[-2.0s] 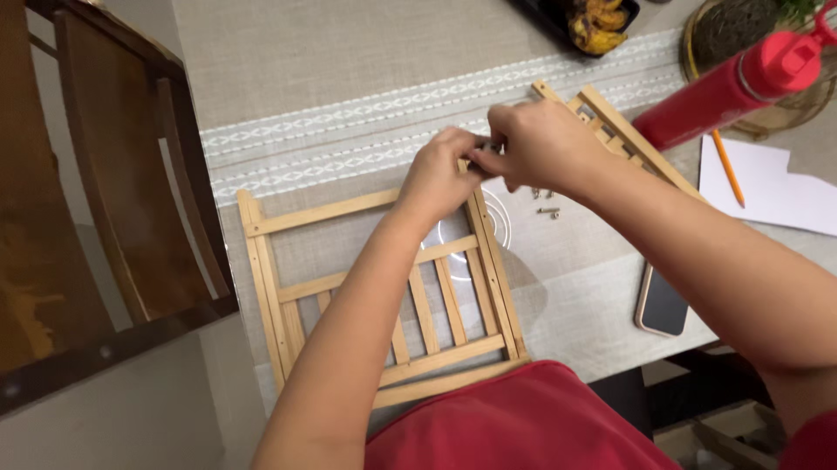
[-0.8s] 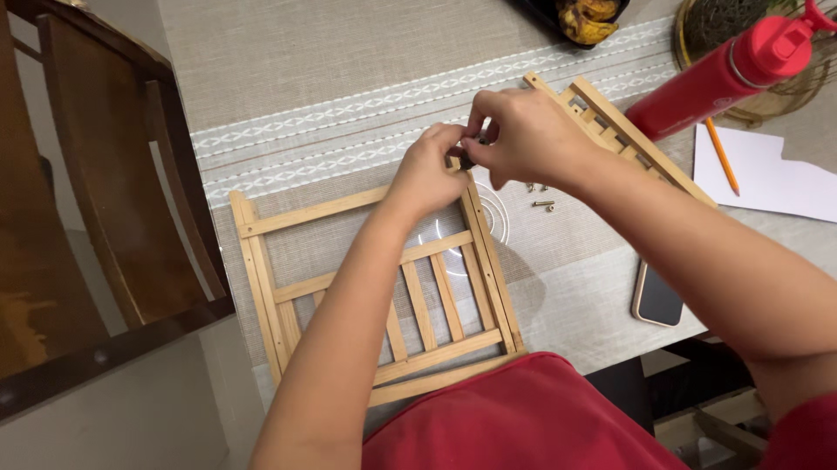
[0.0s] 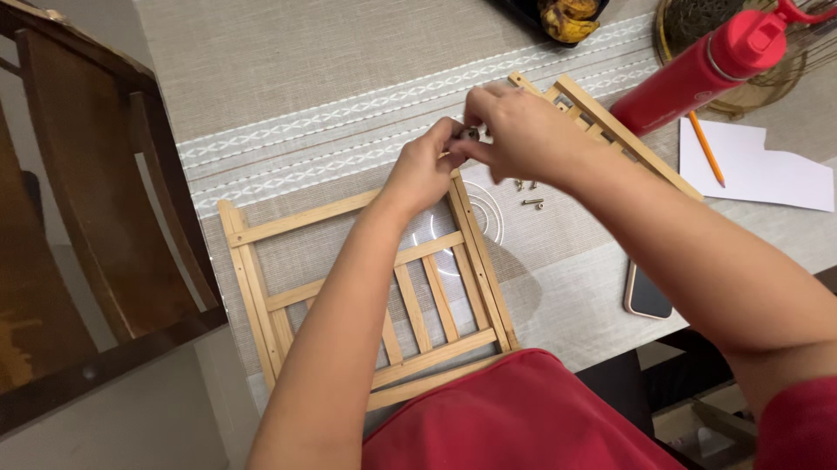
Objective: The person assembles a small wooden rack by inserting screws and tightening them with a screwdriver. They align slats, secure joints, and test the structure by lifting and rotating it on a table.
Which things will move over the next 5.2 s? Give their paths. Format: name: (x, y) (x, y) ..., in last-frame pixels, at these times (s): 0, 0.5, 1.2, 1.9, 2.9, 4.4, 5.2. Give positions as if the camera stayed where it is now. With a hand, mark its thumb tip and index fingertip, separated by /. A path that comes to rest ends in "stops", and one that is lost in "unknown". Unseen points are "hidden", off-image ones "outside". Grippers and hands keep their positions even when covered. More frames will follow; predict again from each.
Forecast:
wooden slatted rack frame: (379, 294) (380, 290) (384, 298) (393, 304) (380, 312) (378, 306) (370, 304)
small black screwdriver: (466, 136) (456, 142) (480, 153) (276, 287) (258, 268) (254, 247) (252, 244)
left hand: (460, 152)/(464, 137) (463, 157)/(451, 144) (479, 168)/(489, 143) (280, 293)/(254, 269) (270, 256)/(248, 250) (267, 230)/(247, 237) (263, 231)/(243, 232)
right hand: (452, 150)/(474, 120) (452, 145)/(467, 131) (530, 198)/(538, 188) (524, 187)/(534, 180) (274, 211)/(275, 206) (271, 224)/(265, 213) (276, 219)/(251, 205)

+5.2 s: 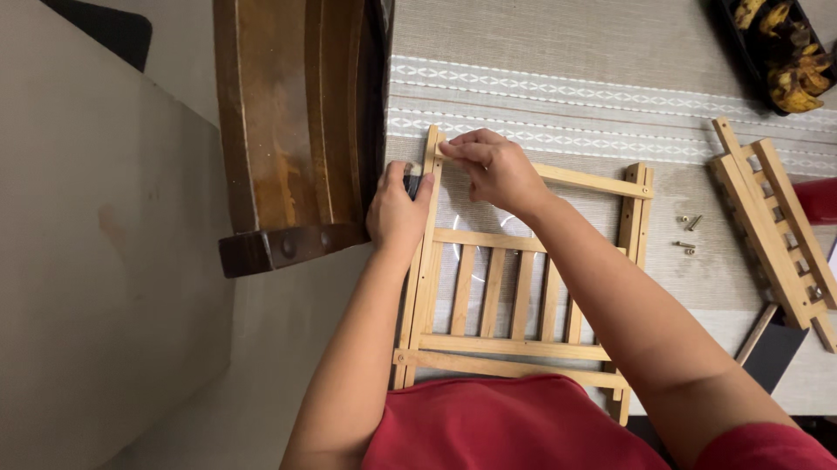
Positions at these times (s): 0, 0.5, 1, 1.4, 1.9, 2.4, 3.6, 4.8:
small black screwdriver: (412, 183) (417, 167) (416, 168) (424, 158) (503, 123) (473, 134) (460, 151) (457, 128)
left hand: (431, 176)/(408, 169) (428, 173)/(414, 151) (429, 170)/(415, 153) (414, 149)/(424, 121) (448, 177)/(443, 153) (445, 171)/(439, 161) (458, 158)/(463, 135) (456, 153)/(453, 132)
right hand: (456, 170)/(442, 147) (455, 172)/(442, 152) (456, 177)/(434, 161) (449, 157)/(440, 127) (516, 96)/(530, 85) (483, 123)/(496, 103) (456, 153)/(448, 139) (445, 137)/(474, 136)

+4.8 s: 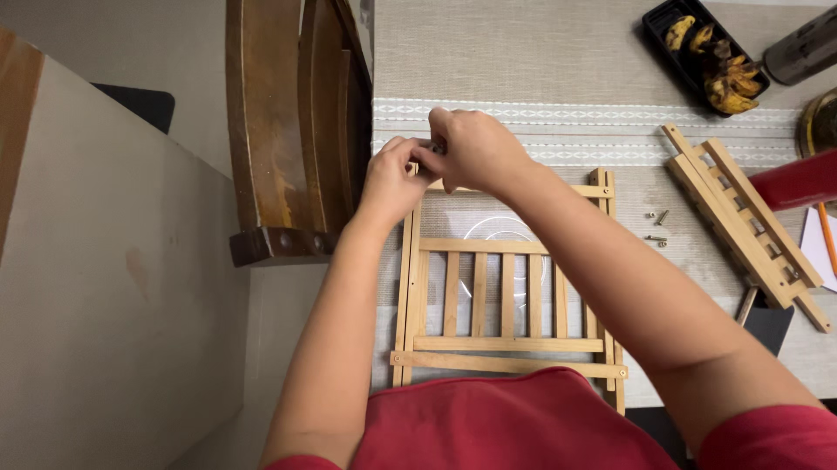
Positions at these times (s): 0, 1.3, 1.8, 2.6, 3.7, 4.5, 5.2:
wooden slatted rack frame: (507, 285) (510, 286) (524, 296) (517, 289) (514, 290) (514, 286) (508, 285)
right hand: (421, 157)/(447, 154) (425, 153)/(447, 143) (427, 161)/(449, 147) (422, 171)/(431, 156) (442, 170)/(431, 145) (423, 168)/(431, 139) (435, 167)/(424, 155)

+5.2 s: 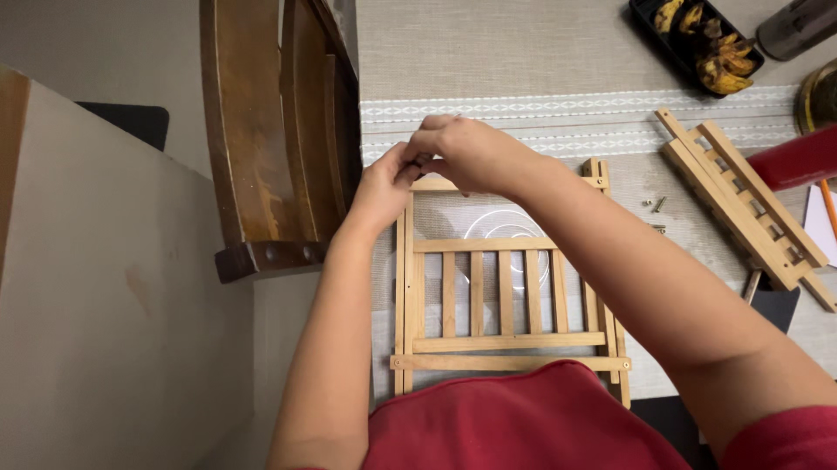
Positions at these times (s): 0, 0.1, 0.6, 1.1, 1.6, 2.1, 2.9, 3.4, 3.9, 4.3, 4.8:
small black screwdriver: (418, 162) (417, 163) (416, 160) (417, 157) (424, 160) (421, 157) (420, 163) (428, 159) (433, 171) (656, 193) (695, 244)
left hand: (415, 168)/(422, 153) (412, 169)/(419, 154) (425, 172)/(418, 159) (417, 175)/(415, 147) (422, 171)/(422, 159) (419, 169)/(415, 150) (421, 185)/(421, 157) (416, 176)/(417, 165) (415, 187)/(417, 155) (404, 255)/(389, 227) (475, 250)/(471, 229)
right hand: (424, 168)/(412, 157) (419, 170)/(411, 157) (408, 163)/(423, 147) (408, 151)/(423, 144) (423, 170)/(423, 153) (425, 156)/(430, 132) (410, 152)/(431, 152) (416, 171)/(419, 146) (424, 166)/(440, 154) (659, 215)/(668, 219) (695, 269)/(705, 274)

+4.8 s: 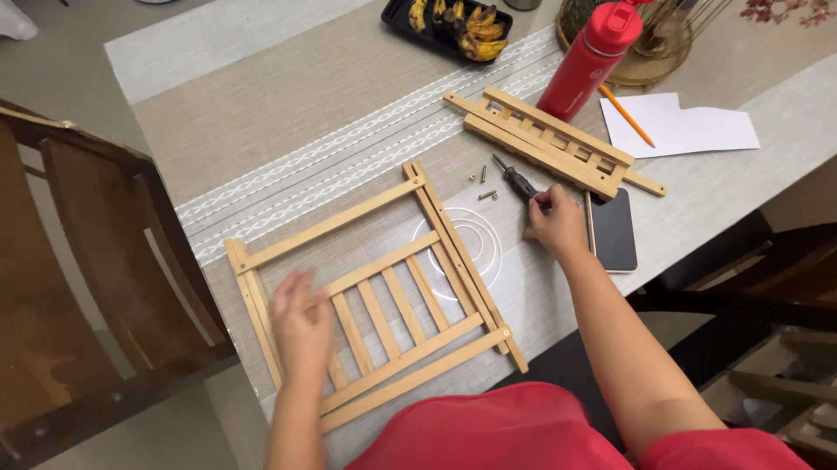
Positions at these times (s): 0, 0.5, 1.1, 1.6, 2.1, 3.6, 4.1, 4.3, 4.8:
wooden slatted rack frame: (382, 303) (382, 303) (364, 306) (364, 291) (365, 298) (371, 280) (364, 277) stops
small black screwdriver: (519, 183) (502, 179) stops
long metal bolt: (487, 195) (487, 195) (476, 191) hidden hidden (427, 145) (407, 156) (398, 163) (401, 165)
left hand: (323, 296)/(314, 277) (402, 232)/(399, 226) (432, 199)/(411, 223) (397, 177)/(388, 187) (417, 178)/(391, 171) (395, 160)/(402, 152) (392, 155)/(401, 147) (392, 158)/(401, 149) (395, 162)/(403, 147)
right hand: (530, 203)/(541, 203) (497, 207)/(494, 197) (475, 205)/(476, 193) (447, 181)/(448, 174) (438, 165)/(439, 158) (431, 148)/(432, 145) (413, 163)/(414, 164) stops

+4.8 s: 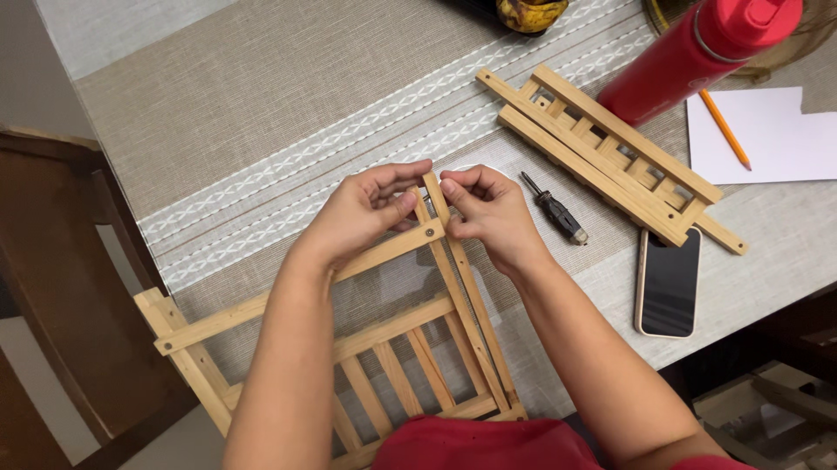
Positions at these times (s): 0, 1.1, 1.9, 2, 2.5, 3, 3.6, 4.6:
left hand: (419, 196)/(432, 167) (493, 223)/(499, 218) (391, 196)/(383, 188) (395, 202)/(387, 194) (398, 204)/(395, 195) (400, 201)/(398, 195) (401, 207)/(396, 195) (394, 199)/(395, 193)
right hand: (448, 184)/(444, 185) (413, 244)/(424, 184) (426, 241)/(428, 190) (422, 236)/(423, 182) stops

